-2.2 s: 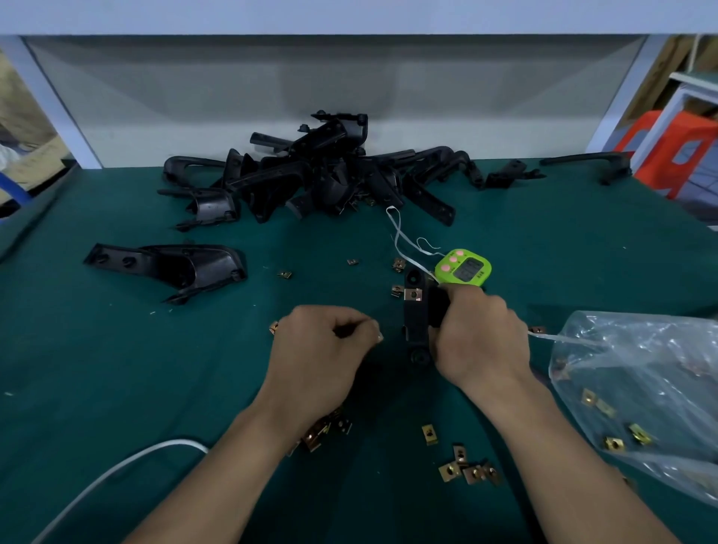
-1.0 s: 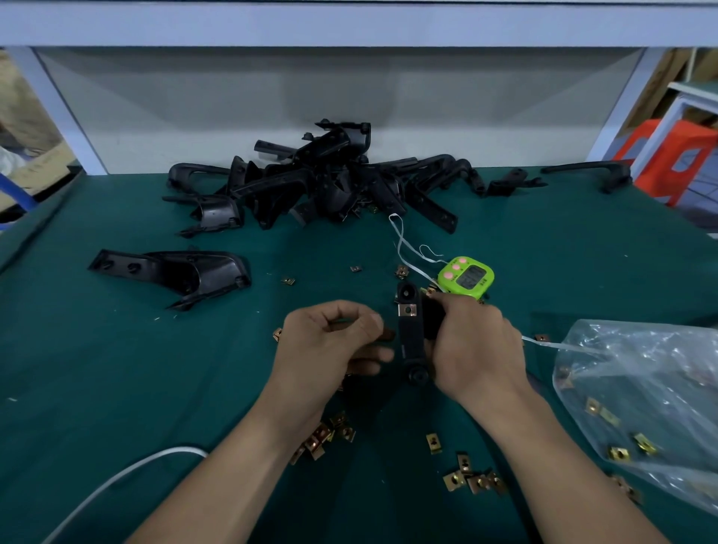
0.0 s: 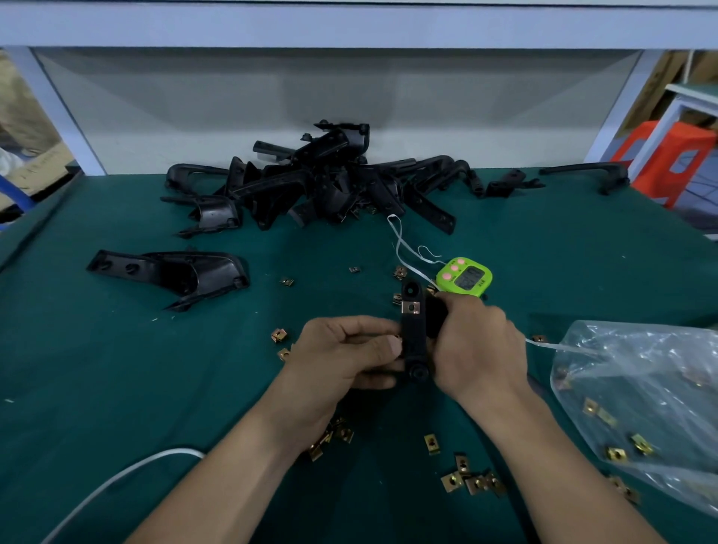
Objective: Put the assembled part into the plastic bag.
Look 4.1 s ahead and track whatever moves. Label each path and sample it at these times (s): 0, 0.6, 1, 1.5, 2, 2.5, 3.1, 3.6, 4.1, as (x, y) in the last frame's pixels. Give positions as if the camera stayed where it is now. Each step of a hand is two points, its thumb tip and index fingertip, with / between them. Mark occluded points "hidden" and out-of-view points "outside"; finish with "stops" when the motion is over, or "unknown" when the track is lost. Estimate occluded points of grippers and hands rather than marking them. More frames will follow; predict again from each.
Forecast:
black plastic bracket: (424, 322) (425, 322) (425, 318) (417, 319) (416, 310) (402, 292) (367, 316) (689, 328) outside
left hand: (402, 346)/(409, 337) (397, 353)/(423, 349) (397, 340)/(423, 334) (406, 351)/(435, 329) (407, 353)/(410, 358) (367, 316)/(376, 315) (332, 283)/(345, 267) (626, 255)/(676, 270) outside
right hand: (432, 332)/(425, 309) (446, 326)/(441, 316) (447, 324)/(443, 315) (442, 320)/(432, 313) (407, 326)/(417, 288) (403, 319)/(397, 304) (350, 331)/(340, 303) (646, 386)/(647, 338) outside

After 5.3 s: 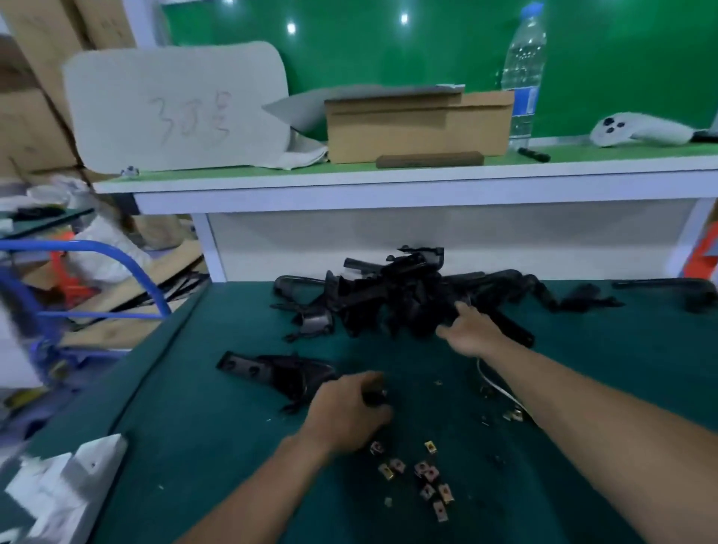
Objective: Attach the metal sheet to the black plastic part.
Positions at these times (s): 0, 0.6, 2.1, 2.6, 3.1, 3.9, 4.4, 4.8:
black plastic bracket: hidden (482, 274) (505, 410) (487, 418) (487, 425) (504, 420) (491, 436) (470, 448)
left hand: (390, 408)/(387, 371) (405, 395)/(413, 394) (400, 451)/(404, 444) (398, 440)/(408, 430) (418, 466)/(436, 454) (428, 440)/(432, 454) (423, 442)/(442, 447) (427, 446)/(443, 452)
right hand: (436, 326)/(455, 320) (473, 307)/(486, 293) (506, 433)/(512, 432) (491, 444)/(496, 442) (483, 439)/(498, 445) (502, 445)/(513, 431) (499, 455)/(510, 442) (479, 466)/(481, 414)

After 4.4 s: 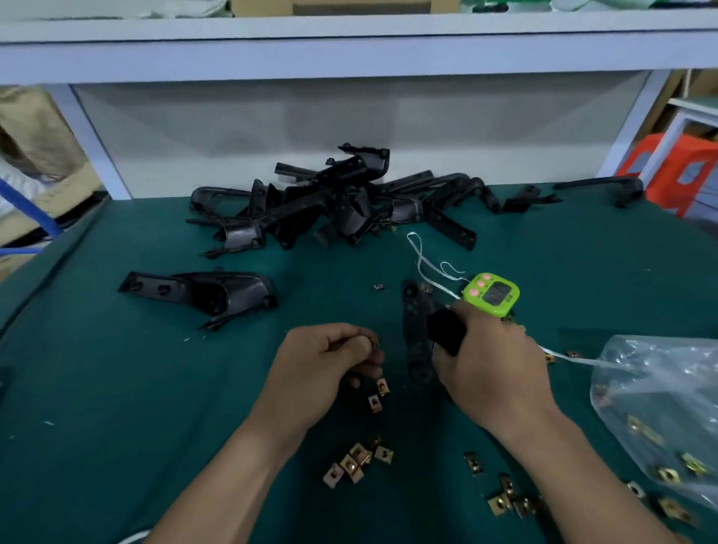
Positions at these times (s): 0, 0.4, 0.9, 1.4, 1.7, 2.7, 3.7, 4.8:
black plastic bracket: (430, 331) (409, 345) (407, 347) (398, 348) (391, 350) (406, 346) (420, 333) (410, 345)
brass metal clip: (372, 341) (377, 350) (378, 350) (367, 340) (360, 341) (386, 335) (410, 302) (397, 309)
left hand: (359, 343)/(379, 345) (363, 346)/(379, 350) (370, 347)/(379, 348) (357, 334)/(366, 341) (354, 336)/(363, 343) (400, 356)/(401, 327) (375, 387)/(381, 378) (389, 375)/(396, 396)
right hand: (437, 348)/(448, 334) (418, 361)/(421, 311) (420, 363)/(425, 330) (413, 361)/(423, 344) (428, 358)/(428, 359) (413, 361)/(434, 358) (417, 353)/(423, 346) (405, 368)/(411, 352)

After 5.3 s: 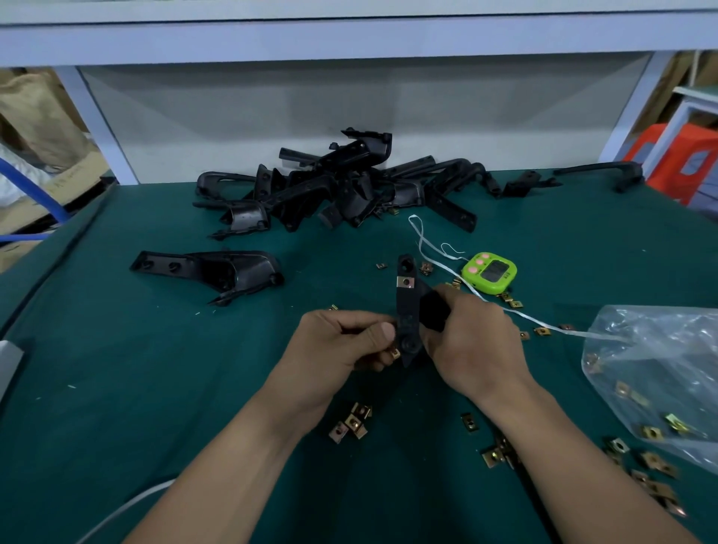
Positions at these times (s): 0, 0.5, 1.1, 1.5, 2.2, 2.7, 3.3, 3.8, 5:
black plastic bracket: (418, 311) (421, 309) (420, 310) (422, 309) (418, 308) (423, 309) (410, 311) (411, 307) outside
brass metal clip: (405, 282) (408, 282) (405, 289) (406, 288) (400, 296) (406, 295) (386, 301) (384, 298) outside
left hand: (394, 331)/(404, 330) (390, 336)/(399, 323) (389, 312)/(399, 339) (384, 309)/(393, 332) (393, 322)/(399, 347) (418, 348)/(417, 366) (408, 329)/(381, 376) (410, 330)/(380, 372) outside
right hand: (418, 326)/(422, 300) (421, 324)/(432, 306) (421, 324)/(431, 303) (421, 321)/(431, 301) (421, 326)/(441, 320) (425, 326)/(445, 324) (413, 329)/(431, 332) (407, 323)/(428, 321) outside

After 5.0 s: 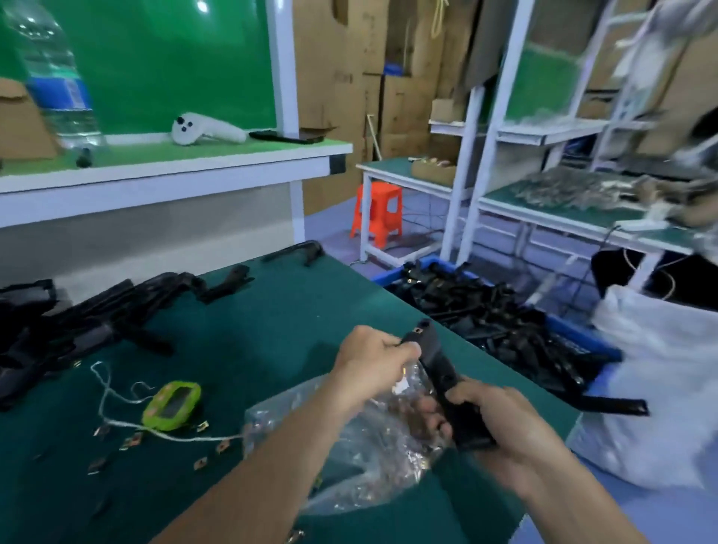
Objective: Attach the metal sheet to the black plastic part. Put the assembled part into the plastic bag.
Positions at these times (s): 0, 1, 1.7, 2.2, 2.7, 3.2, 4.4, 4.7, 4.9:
black plastic bracket: (135, 334) (135, 334) (112, 318) (99, 329) (81, 472) (106, 464) (64, 483) (151, 437) (137, 443)
left hand: (414, 349)/(392, 375) (43, 436)/(74, 427) outside outside outside outside outside outside outside
right hand: (441, 403)/(425, 388) (142, 401)/(119, 397) (115, 353)/(143, 320) (107, 339)/(116, 345) (57, 488)/(67, 498) (86, 483)/(97, 475) (89, 498)/(92, 510) (186, 459)/(195, 454) (169, 468)/(177, 468)

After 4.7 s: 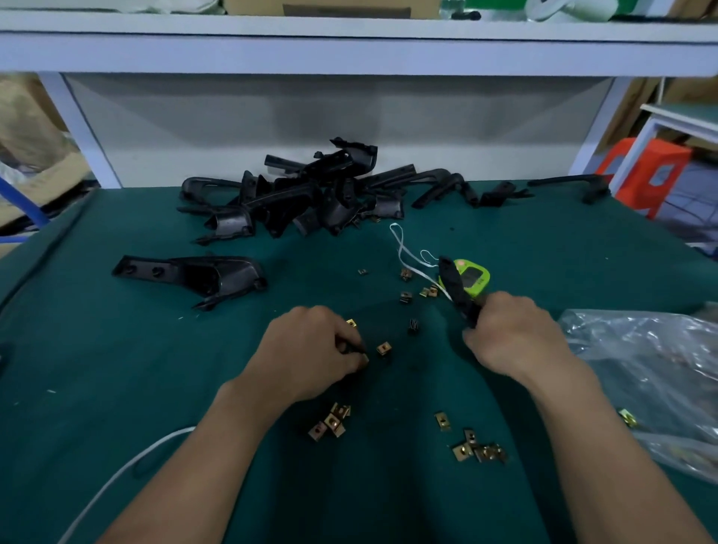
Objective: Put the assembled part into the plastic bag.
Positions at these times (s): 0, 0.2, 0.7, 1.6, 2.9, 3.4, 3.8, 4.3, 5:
black plastic bracket: (460, 294) (449, 293) (451, 288) (429, 292) (423, 314) (413, 320) (408, 322) (401, 325) (398, 329)
brass metal clip: hidden hidden (353, 325) (381, 317) (368, 305) (379, 312) (378, 315) (372, 315) (369, 316)
left hand: (367, 353)/(368, 343) (366, 361)/(366, 357) (348, 326)/(361, 322) (375, 325)/(385, 307) (358, 301)/(366, 297) (372, 310)/(380, 305) (377, 304)/(380, 316) (361, 306)/(349, 302) (358, 305)/(339, 312)
right hand: (474, 328)/(488, 327) (457, 328)/(471, 330) (459, 324)/(469, 326) (385, 322)/(395, 310) (444, 326)/(436, 306) (438, 329)/(430, 314) (443, 328)/(430, 318) (450, 329)/(428, 323) (438, 341)/(424, 328)

